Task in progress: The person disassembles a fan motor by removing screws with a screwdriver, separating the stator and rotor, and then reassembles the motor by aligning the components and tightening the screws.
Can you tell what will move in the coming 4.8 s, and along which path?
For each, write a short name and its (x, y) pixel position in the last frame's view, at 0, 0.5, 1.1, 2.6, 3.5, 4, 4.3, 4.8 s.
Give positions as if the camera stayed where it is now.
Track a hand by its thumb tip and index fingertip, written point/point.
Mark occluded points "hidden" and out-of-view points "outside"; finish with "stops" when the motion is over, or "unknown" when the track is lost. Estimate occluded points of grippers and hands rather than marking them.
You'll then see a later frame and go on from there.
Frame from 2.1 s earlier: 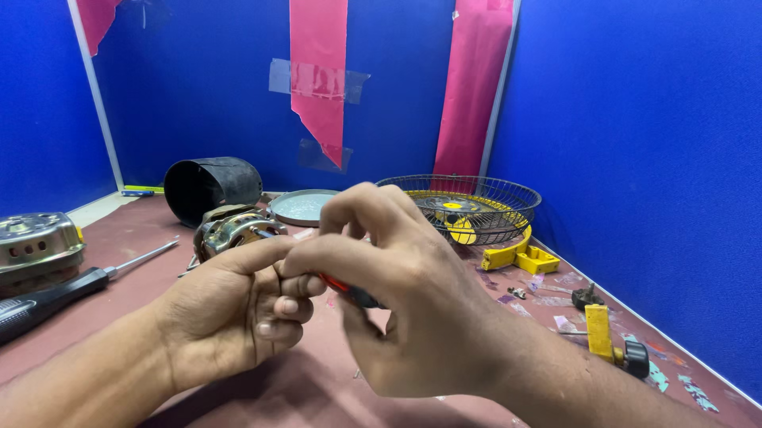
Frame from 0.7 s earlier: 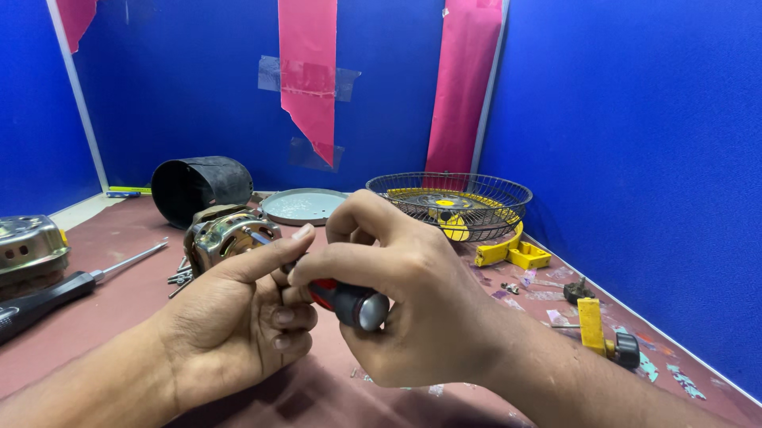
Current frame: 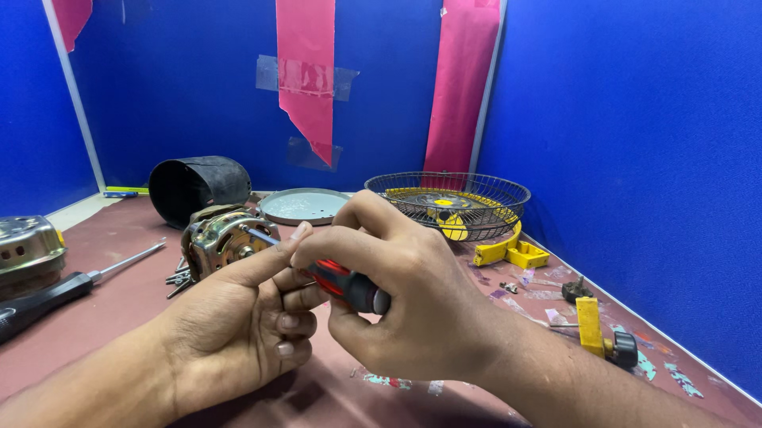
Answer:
red and black screwdriver: (330, 277) (325, 261) (334, 269) (325, 245) (324, 239) (331, 249) (339, 252) (315, 265)
left hand: (294, 241)/(307, 272) (287, 229)/(313, 250) (297, 229)/(309, 255) (277, 226)/(285, 261) (286, 214)/(303, 261) (290, 231)/(311, 258) (299, 237)/(319, 264) (281, 245)/(304, 283)
right hand: (346, 299)/(304, 258) (304, 301)/(324, 237) (321, 291)/(321, 264) (313, 265)/(335, 221) (324, 253)/(357, 225) (323, 279)/(346, 212) (338, 260)/(360, 219) (323, 291)/(326, 237)

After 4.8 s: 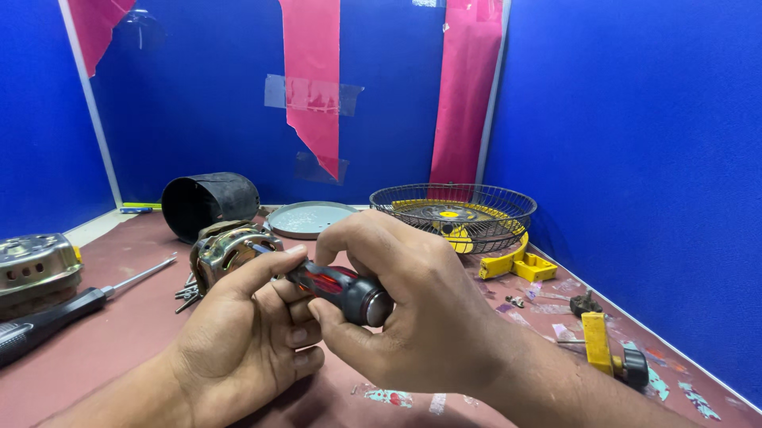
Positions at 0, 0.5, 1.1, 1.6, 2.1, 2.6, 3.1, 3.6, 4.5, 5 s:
red and black screwdriver: (321, 282) (319, 273) (309, 267) (308, 265) (310, 275) (313, 281) (306, 266) (307, 268) (312, 259) (311, 254)
left hand: (288, 261)/(311, 299) (295, 243)/(321, 295) (288, 237)/(303, 289) (286, 240)/(301, 293) (289, 238)/(301, 307) (296, 245)/(304, 303) (284, 231)/(299, 289) (284, 225)/(288, 284) (283, 228)/(277, 284) (282, 229)/(304, 274)
right hand: (328, 309)/(331, 256) (330, 303)/(318, 255) (311, 290)/(329, 248) (304, 289)/(319, 233) (311, 305)/(309, 231) (315, 309)/(310, 241) (320, 291)/(307, 240) (303, 290)/(311, 254) (300, 274)/(322, 232) (320, 279)/(310, 224)

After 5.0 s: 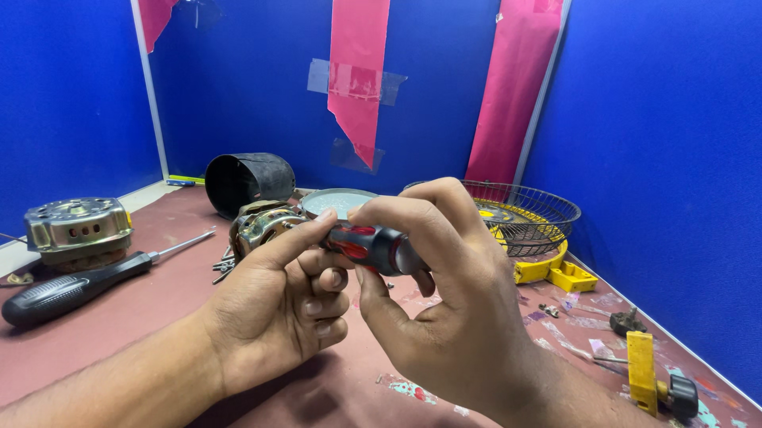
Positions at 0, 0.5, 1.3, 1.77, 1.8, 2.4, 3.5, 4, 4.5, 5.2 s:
red and black screwdriver: (354, 241) (357, 239) (353, 250) (352, 253) (352, 252) (352, 253) (359, 261) (350, 249) (358, 265) (358, 263)
left hand: (325, 214)/(343, 260) (325, 216)/(331, 266) (324, 213)/(333, 266) (327, 215)/(335, 264) (327, 215)/(334, 263) (326, 213)/(347, 262) (321, 225)/(351, 266) (307, 227)/(332, 263) (325, 226)/(336, 279) (333, 221)/(328, 276)
right hand: (363, 267)/(361, 211) (354, 255)/(368, 214) (347, 265)/(360, 228) (368, 282)/(356, 221) (370, 283)/(359, 221) (351, 272)/(364, 236) (365, 283)/(363, 238) (361, 293)/(382, 212) (363, 288)/(365, 238) (358, 289)/(363, 231)

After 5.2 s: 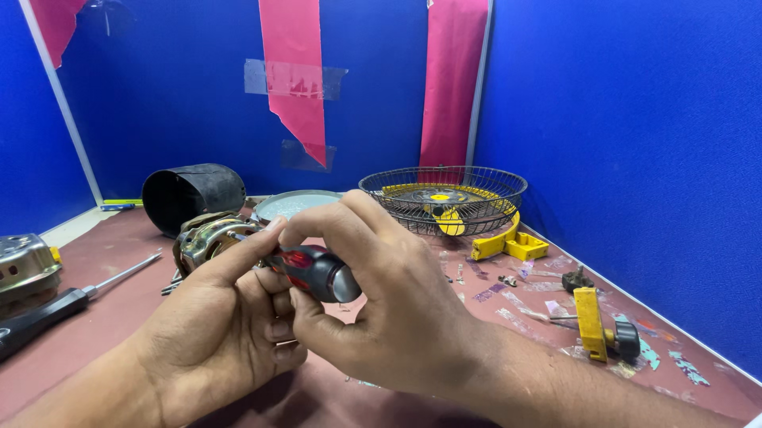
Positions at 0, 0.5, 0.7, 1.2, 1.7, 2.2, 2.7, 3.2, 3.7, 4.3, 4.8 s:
red and black screwdriver: (300, 265) (292, 258) (290, 271) (297, 260) (300, 288) (317, 258) (338, 230) (369, 201) (364, 206) (362, 222) (381, 247)
fan motor body with copper-wound stator: (207, 238) (207, 238) (207, 238) (207, 238) (207, 238) (207, 238) (207, 238) (218, 255) (257, 245) (238, 281) (234, 281)
brass motor end cover with rotor and shaft: (225, 244) (225, 244) (225, 244) (225, 244) (225, 244) (225, 244) (225, 244) (234, 270) (267, 251) (253, 299) (251, 300)
left hand: (275, 226)/(275, 282) (269, 225)/(295, 268) (268, 228)/(290, 272) (260, 233)/(243, 285) (275, 233)/(282, 278) (264, 233)/(276, 274) (170, 202)/(169, 194) (252, 251)/(207, 205) (264, 232)/(218, 192) (246, 300)/(238, 261) (174, 193)/(187, 212)
right hand: (298, 292)/(290, 232) (292, 289)/(314, 233) (287, 292)/(295, 251) (288, 295)/(297, 225) (313, 312)/(284, 274) (296, 280)/(305, 243) (334, 257)/(338, 222) (402, 185)/(395, 190) (386, 199)/(369, 209) (377, 224)/(371, 230) (377, 233)/(362, 237)

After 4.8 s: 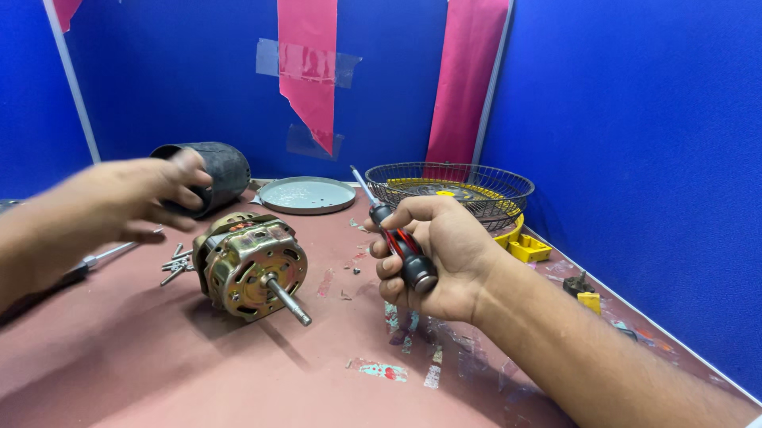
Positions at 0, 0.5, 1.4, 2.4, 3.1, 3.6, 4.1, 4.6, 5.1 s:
red and black screwdriver: (393, 235) (381, 237) (366, 222) (374, 234) (382, 229) (392, 225) (357, 226) (313, 228) (316, 224)
fan motor body with copper-wound stator: (240, 259) (240, 259) (240, 259) (244, 251) (260, 203) (248, 229) (268, 251) (250, 265) (247, 262)
brass motor end cover with rotor and shaft: (264, 277) (264, 277) (264, 277) (266, 270) (278, 215) (268, 235) (294, 261) stops
left hand: (187, 166)/(197, 187) (164, 277)/(160, 255) (293, 257)/(313, 190) (257, 266)/(225, 189) (269, 217)/(260, 200) (269, 229)/(254, 227) (300, 283)/(242, 219) (245, 316)/(282, 226) (254, 307)/(282, 232)
right hand: (391, 221)/(374, 225) (373, 222)/(361, 229) (328, 246)/(347, 228) (346, 242)/(347, 245) (358, 237)/(360, 239) (361, 236)/(372, 238) (297, 250)/(303, 259) (294, 319)/(296, 231) (283, 314)/(276, 248)

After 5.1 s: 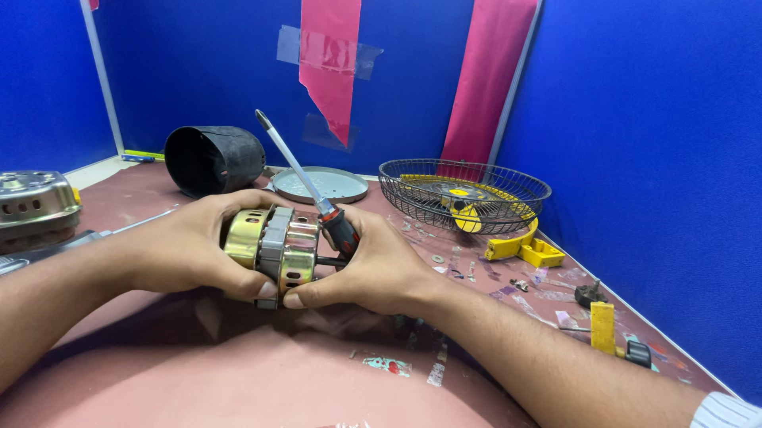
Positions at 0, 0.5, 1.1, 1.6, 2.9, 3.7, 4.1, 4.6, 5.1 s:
red and black screwdriver: (330, 216) (384, 211) (395, 215) (441, 204) hidden hidden hidden (448, 283) hidden
brass motor end cover with rotor and shaft: (301, 253) (346, 255) (357, 255) (358, 256) (378, 250) (358, 251) (355, 259) (364, 271) (356, 247)
left hand: (265, 294)/(295, 223) (253, 287)/(274, 224) (242, 287)/(270, 220) (242, 296)/(275, 220) stops
right hand: (293, 303)/(289, 238) (349, 297)/(352, 246) (380, 295)/(374, 205) (434, 201)/(422, 191) (387, 298)/(398, 226) (397, 274)/(393, 231) (387, 263)/(361, 229) (400, 255)/(395, 248) (385, 225)/(371, 218)

